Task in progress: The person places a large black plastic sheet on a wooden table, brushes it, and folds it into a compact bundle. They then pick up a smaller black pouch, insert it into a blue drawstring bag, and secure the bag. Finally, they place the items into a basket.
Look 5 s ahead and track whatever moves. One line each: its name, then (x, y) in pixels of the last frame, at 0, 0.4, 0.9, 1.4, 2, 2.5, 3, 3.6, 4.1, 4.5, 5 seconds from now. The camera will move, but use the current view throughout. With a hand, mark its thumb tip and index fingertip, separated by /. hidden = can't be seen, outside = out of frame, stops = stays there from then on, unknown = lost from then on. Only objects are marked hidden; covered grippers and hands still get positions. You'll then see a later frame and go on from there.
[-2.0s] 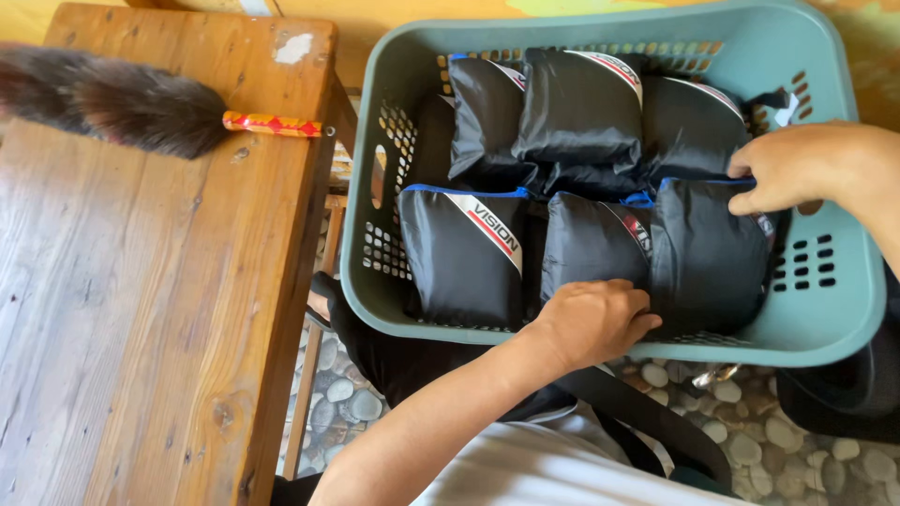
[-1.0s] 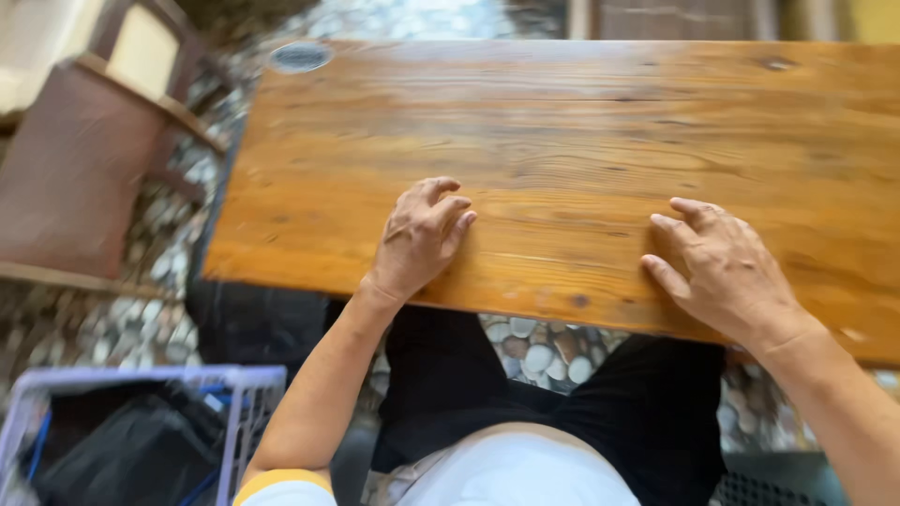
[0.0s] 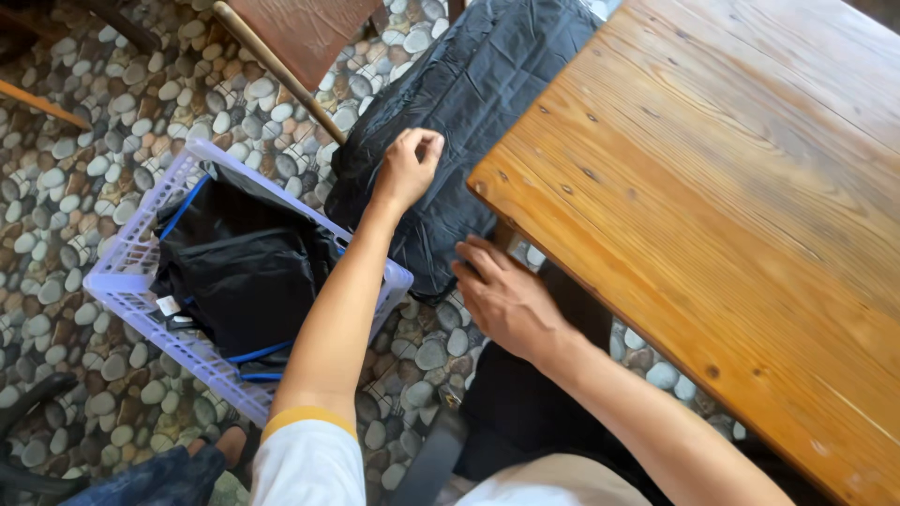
large black plastic sheet: (457, 134) (481, 138) (488, 135) (483, 119) (471, 102) (472, 110) (478, 117) (454, 101) (548, 130) (599, 113) outside
left hand: (441, 140)/(437, 140) (411, 166)/(396, 162) (420, 171)/(403, 171) (441, 147)/(432, 152) (431, 69)/(409, 68) (431, 91)/(417, 93) (417, 145)/(396, 157) (441, 115)/(426, 144) (518, 73)/(489, 83) outside outside
right hand: (459, 289)/(454, 271) (460, 261)/(481, 256) (470, 245)/(497, 256) (463, 230)/(488, 256) (470, 198)/(488, 202) (467, 191)/(469, 195) (434, 180)/(449, 178) (426, 120)/(434, 122) (580, 153)/(576, 145) (663, 194)/(644, 171) (713, 423)/(666, 389)

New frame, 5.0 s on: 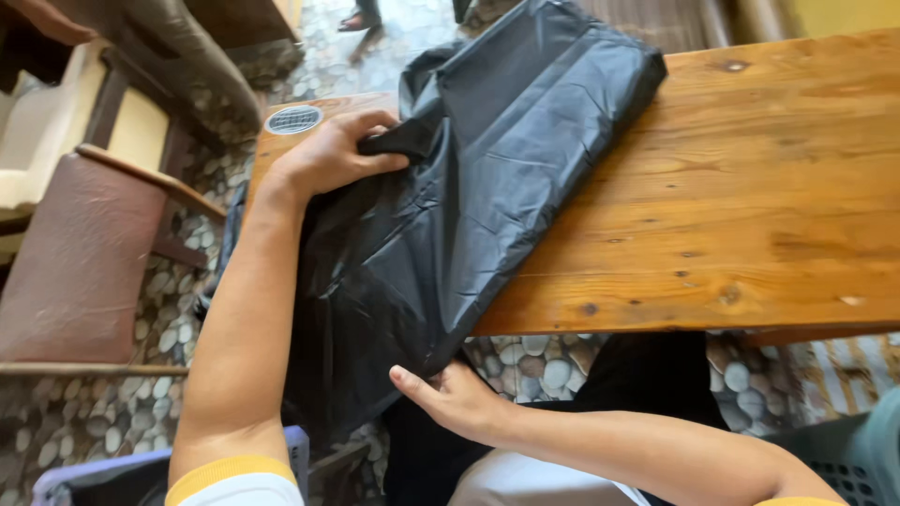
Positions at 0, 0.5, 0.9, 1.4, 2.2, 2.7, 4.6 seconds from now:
large black plastic sheet: (450, 211) (594, 176) (604, 180) (642, 163) stops
feather duster with orange handle: hidden outside outside outside hidden hidden (571, 188)
left hand: (404, 162)/(405, 140) (487, 108)/(456, 69) (388, 239)/(331, 205) (457, 193)/(436, 132) (394, 200)/(380, 169) (397, 182)/(382, 152) (396, 184)/(387, 161)
right hand: (396, 371)/(393, 370) (709, 151)/(737, 151) (829, 134)/(860, 142) (828, 185)/(895, 107) unknown

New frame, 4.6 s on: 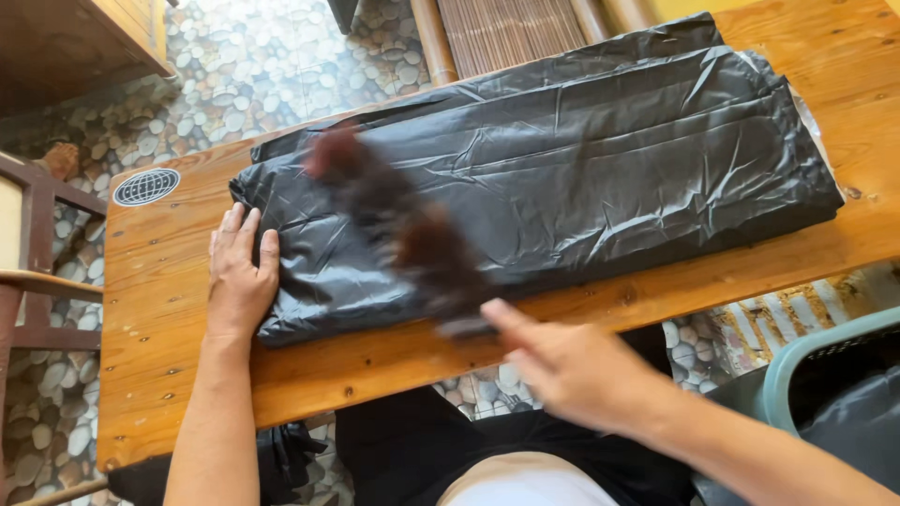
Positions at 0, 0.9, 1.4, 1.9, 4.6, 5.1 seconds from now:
large black plastic sheet: (541, 183) (541, 183) (511, 187) (525, 185) (500, 178) (500, 178)
feather duster with orange handle: (415, 246) (360, 292) (823, 106) (842, 75) (827, 110) (401, 250)
left hand: (271, 238)/(257, 213) (274, 272)/(246, 265) (282, 254)/(241, 255) (280, 198)/(253, 219) (260, 318)/(258, 292) (276, 314)/(267, 289)
right hand: (518, 359)/(494, 304) (472, 402)/(447, 340) (824, 233)/(832, 180) (821, 128)/(851, 89) (848, 224)/(838, 245) (480, 407)/(466, 339)

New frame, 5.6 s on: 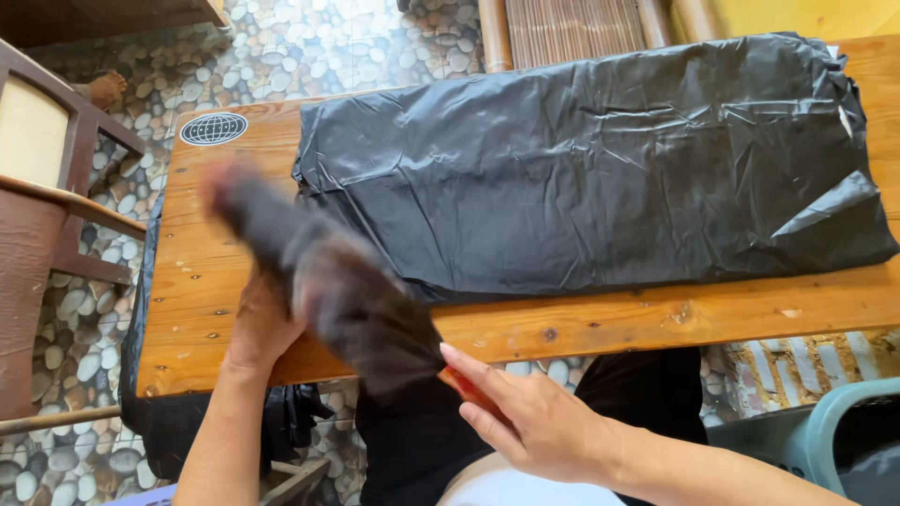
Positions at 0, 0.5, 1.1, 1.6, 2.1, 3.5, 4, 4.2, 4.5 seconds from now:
large black plastic sheet: (591, 176) (591, 176) (591, 176) (591, 176) (583, 189) (593, 193) (581, 109) (540, 52) (576, 237)
feather duster with orange handle: (337, 288) (729, 175) (415, 267) (569, 217) outside stops
left hand: (313, 281)/(293, 238) (352, 266)/(339, 239) (334, 266)/(328, 250) (337, 261)/(341, 242) (316, 195)/(275, 191) (333, 184)/(329, 180) (310, 130)/(293, 93) (250, 103)/(219, 61) (300, 250)/(311, 258)
right hand: (468, 412)/(447, 347) (753, 324)/(758, 278) (523, 394)/(506, 339) unknown

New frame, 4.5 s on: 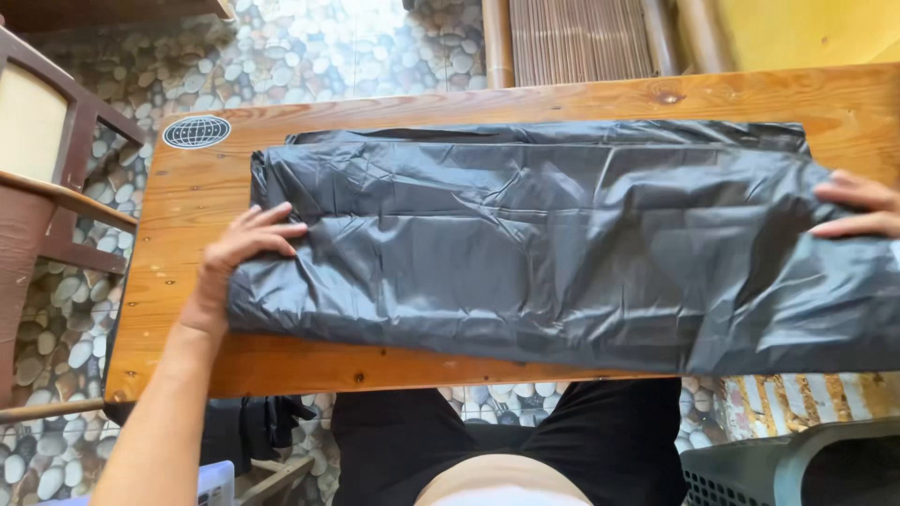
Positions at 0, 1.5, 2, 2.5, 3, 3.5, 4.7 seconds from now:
large black plastic sheet: (562, 246) (555, 185) (559, 192) (567, 200) (574, 212) (568, 214) (553, 206)
left hand: (278, 250)/(289, 259) (306, 184)/(259, 213) (305, 182)/(264, 211) (309, 182)/(281, 217) (304, 169)/(268, 177) (399, 179)/(386, 141) (386, 198)/(364, 165)

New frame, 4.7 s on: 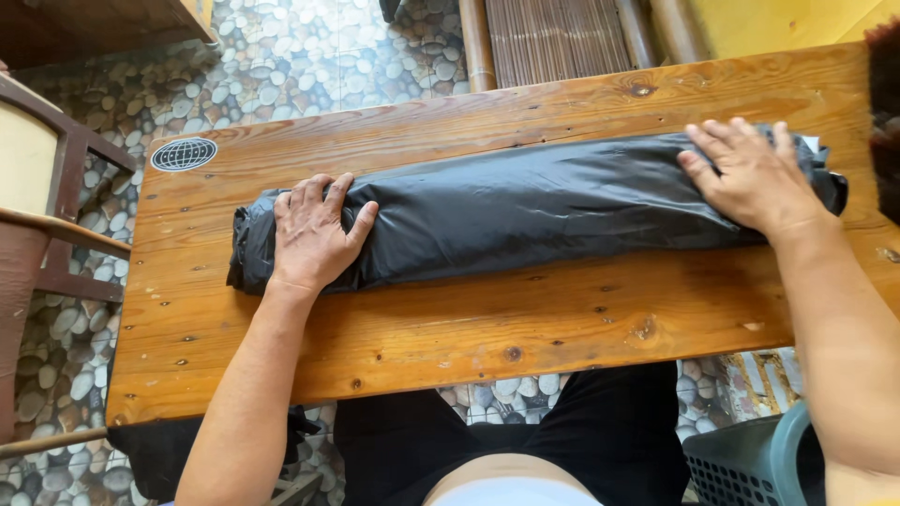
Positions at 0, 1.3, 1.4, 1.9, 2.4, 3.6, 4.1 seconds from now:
left hand: (372, 209)/(349, 179) (335, 207)/(318, 176) (336, 207)/(318, 176) (337, 205)/(318, 178) (340, 206)/(320, 178) (406, 213)/(393, 168) (366, 213)/(346, 170)
right hand: (682, 158)/(686, 129) (715, 155)/(715, 126) (717, 155)/(715, 125) (406, 206)/(427, 153) (408, 223)/(424, 175) (671, 162)/(709, 134) (674, 161)/(712, 136)

